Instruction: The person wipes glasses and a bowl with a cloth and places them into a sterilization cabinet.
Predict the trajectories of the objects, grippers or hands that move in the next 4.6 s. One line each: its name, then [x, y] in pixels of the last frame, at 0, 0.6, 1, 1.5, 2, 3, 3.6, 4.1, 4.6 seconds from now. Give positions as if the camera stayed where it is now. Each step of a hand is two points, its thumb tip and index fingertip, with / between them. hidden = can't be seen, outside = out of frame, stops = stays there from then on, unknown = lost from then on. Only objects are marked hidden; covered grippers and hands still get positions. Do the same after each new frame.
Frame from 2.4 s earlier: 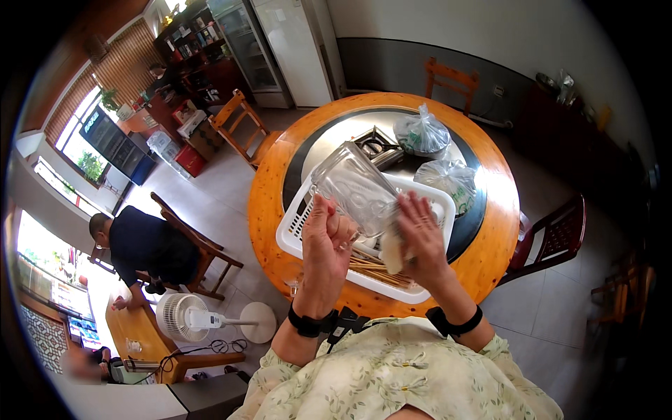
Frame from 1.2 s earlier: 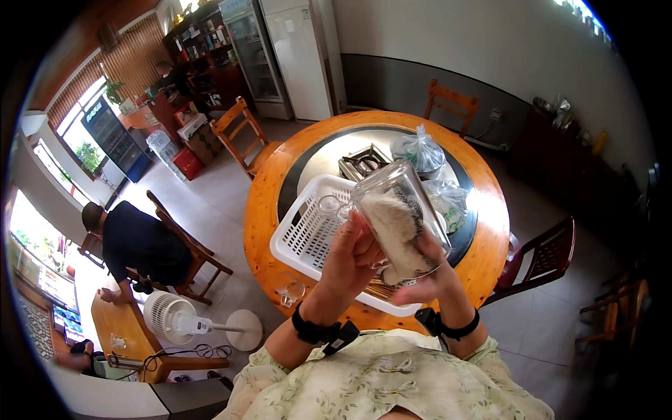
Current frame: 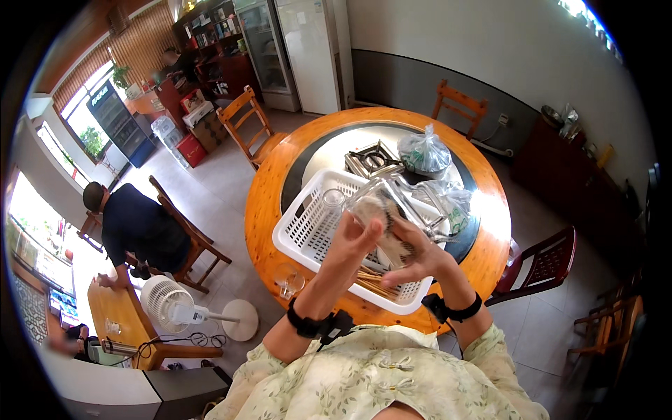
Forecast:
clear glass mug: [391, 215] [388, 240] [375, 216] [384, 226] [370, 217] [351, 219] [373, 240] [336, 279] [319, 302]
white cloth with dark trim: [391, 231] [389, 247] [379, 226] [393, 239] [388, 239] [384, 220] [379, 274] [371, 288] [346, 296]
left hand: [379, 227]/[371, 199] [354, 252]/[368, 196] [361, 214]/[362, 198] [351, 226]/[362, 200] [365, 213]/[373, 209] [341, 222]/[341, 209] [365, 271]/[328, 203] [337, 315]/[337, 305] [315, 312]/[317, 323]
right hand: [390, 289]/[379, 216] [452, 301]/[382, 220] [366, 291]/[355, 214] [466, 225]/[390, 204] [362, 279]/[356, 226] [386, 242]/[397, 208] [378, 248]/[373, 238] [358, 272]/[358, 268] [335, 284]/[334, 277]

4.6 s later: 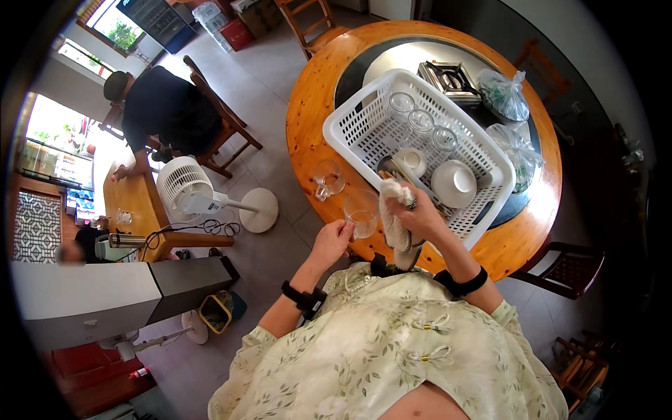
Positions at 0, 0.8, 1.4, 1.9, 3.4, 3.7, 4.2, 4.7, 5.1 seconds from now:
clear glass mug: [360, 214] [353, 200] stops
clear glass mug: [442, 143] [442, 143] [442, 143] [440, 140] [459, 194] [451, 212] [469, 179] [439, 161] [466, 161]
white cloth with dark trim: [398, 218] [490, 248] [499, 254] [505, 272] [480, 234] [447, 225] [467, 187] [443, 186] [475, 183]
left hand: [354, 224]/[353, 237] [348, 214]/[349, 220] [416, 158]/[404, 135] [448, 156]/[429, 121] [438, 213]/[436, 136] [420, 220]/[438, 148] [405, 162]/[427, 125] [404, 159]/[439, 138] [417, 186]/[437, 126]
right hand: [391, 201]/[390, 191] [504, 230]/[500, 226] [511, 241]/[509, 236] [517, 262]/[514, 258] [518, 218]/[479, 195] [458, 285]/[437, 212] [498, 256]/[454, 173] [429, 271]/[438, 184] [466, 236]/[456, 166]

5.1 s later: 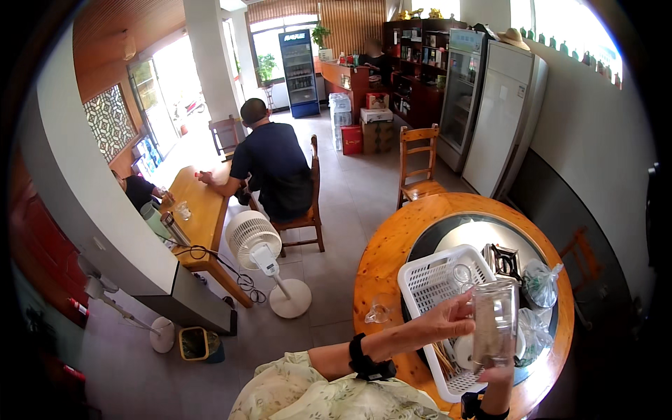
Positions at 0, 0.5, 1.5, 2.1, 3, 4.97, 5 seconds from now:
clear glass mug: [495, 320] [486, 326] [482, 332] [472, 318] [465, 340] [458, 348] [457, 350]
white cloth with dark trim: [494, 338] [482, 336] [484, 343] [472, 333] [472, 329] [456, 367] [456, 369]
left hand: [471, 321]/[486, 296] [482, 339]/[491, 312] [463, 353]/[482, 322] [466, 336]/[471, 309] [457, 362]/[465, 330] [450, 328]/[454, 320] [449, 332]/[451, 324]
right hand: [476, 370]/[485, 326] [451, 388]/[485, 333] [471, 402]/[487, 341] [468, 389]/[469, 337] [467, 339]/[475, 322] [476, 373]/[458, 360] [476, 374]/[459, 361]

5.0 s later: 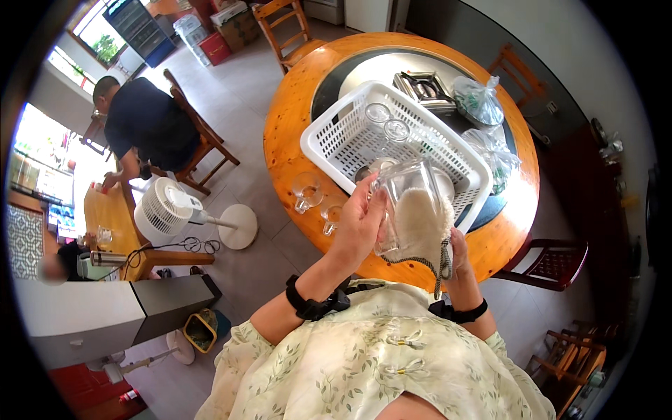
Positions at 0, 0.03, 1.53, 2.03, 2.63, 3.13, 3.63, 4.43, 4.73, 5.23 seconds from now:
clear glass mug: [412, 208] [411, 210] [354, 245] [353, 234] [351, 237] [351, 237] [351, 237] [351, 237] [351, 237] hidden
clear glass mug: [395, 134] [395, 134] [395, 134] [395, 134] [395, 134] [386, 132] [412, 126] [432, 219] [415, 231] [418, 242]
white cloth with dark trim: [422, 229] [424, 231] [461, 243] [473, 248] [496, 253] [505, 269] [501, 255] [439, 204] [430, 200] [440, 182]
left hand: [384, 191]/[387, 177] [387, 197]/[387, 182] [347, 260]/[346, 269] [342, 248]/[338, 249] [368, 153]/[360, 144] [373, 149]/[366, 148] [389, 142]/[384, 142] [432, 239]/[424, 231] [411, 254]/[402, 250] [394, 260]/[387, 245]
right hand: [450, 230]/[420, 218] [450, 231]/[422, 218] [474, 229]/[464, 225] [487, 238]/[477, 232] [506, 247]/[500, 240] [515, 263]/[508, 257] [514, 253]/[506, 244] [455, 224]/[457, 191] [443, 204]/[441, 183] [443, 202]/[437, 182]

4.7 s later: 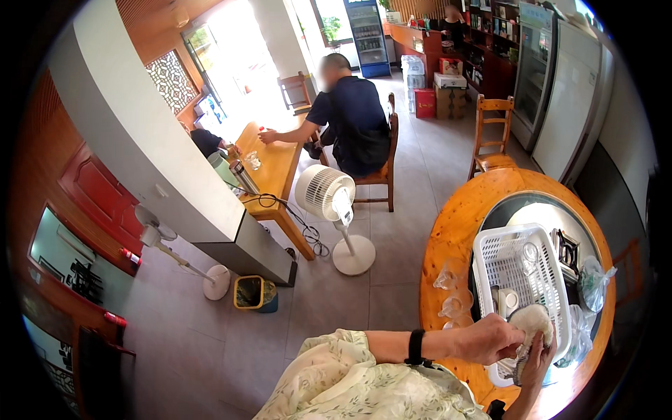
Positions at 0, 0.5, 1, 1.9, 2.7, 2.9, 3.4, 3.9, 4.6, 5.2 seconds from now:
clear glass mug: [527, 336] [533, 338] [531, 314] [548, 278] [553, 288] [552, 279] [567, 311] [566, 309] [533, 304] [545, 327]
white cloth with dark trim: [533, 331] [545, 323] [548, 319] [544, 329] [543, 327] [533, 330] [551, 345] [562, 318] [528, 320] [540, 349]
left hand: [510, 353]/[510, 346] [510, 344]/[511, 334] [514, 307]/[510, 310] [529, 284]/[526, 290] [537, 284]/[529, 287] [541, 286]/[529, 281] [549, 300]/[542, 299] [558, 296]/[550, 297] [550, 289]/[537, 260] [526, 342]/[564, 279]
right hand: [541, 336]/[545, 324] [539, 338]/[542, 323] [529, 342]/[550, 330] [523, 342]/[543, 332] [545, 350]/[539, 332] [554, 337]/[546, 319] [533, 365]/[536, 343] [521, 346]/[540, 324] [496, 341]/[513, 327] [521, 366]/[531, 348]

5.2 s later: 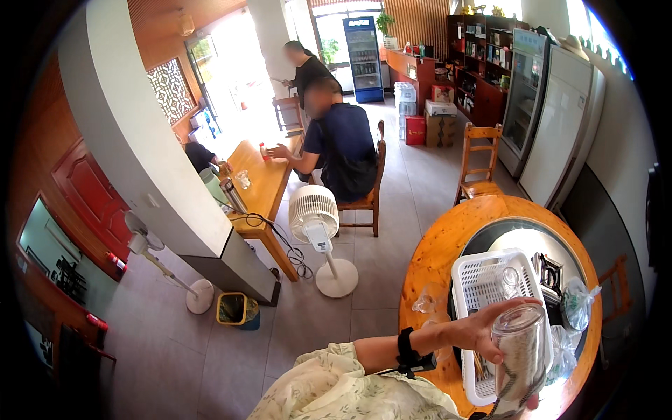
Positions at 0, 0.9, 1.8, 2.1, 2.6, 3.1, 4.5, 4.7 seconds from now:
clear glass mug: [519, 346] [512, 353] [514, 348] [512, 348] [513, 346] [520, 352] [407, 305] [381, 308]
white cloth with dark trim: [517, 367] [506, 375] [508, 371] [507, 360] [510, 353] [489, 386] [497, 384] [506, 384]
left hand: [496, 360]/[537, 301] [490, 349]/[532, 310] [480, 369]/[526, 290] [490, 362]/[525, 308] [513, 350]/[506, 296] [512, 389]/[537, 332] [408, 283]/[393, 294] [376, 295]/[368, 306]
right hand: [496, 384]/[507, 367] [484, 394]/[499, 376] [509, 376]/[518, 361] [478, 383]/[491, 367] [475, 376]/[487, 362] [493, 378]/[493, 369] [503, 387]/[519, 363] [513, 387]/[530, 369]

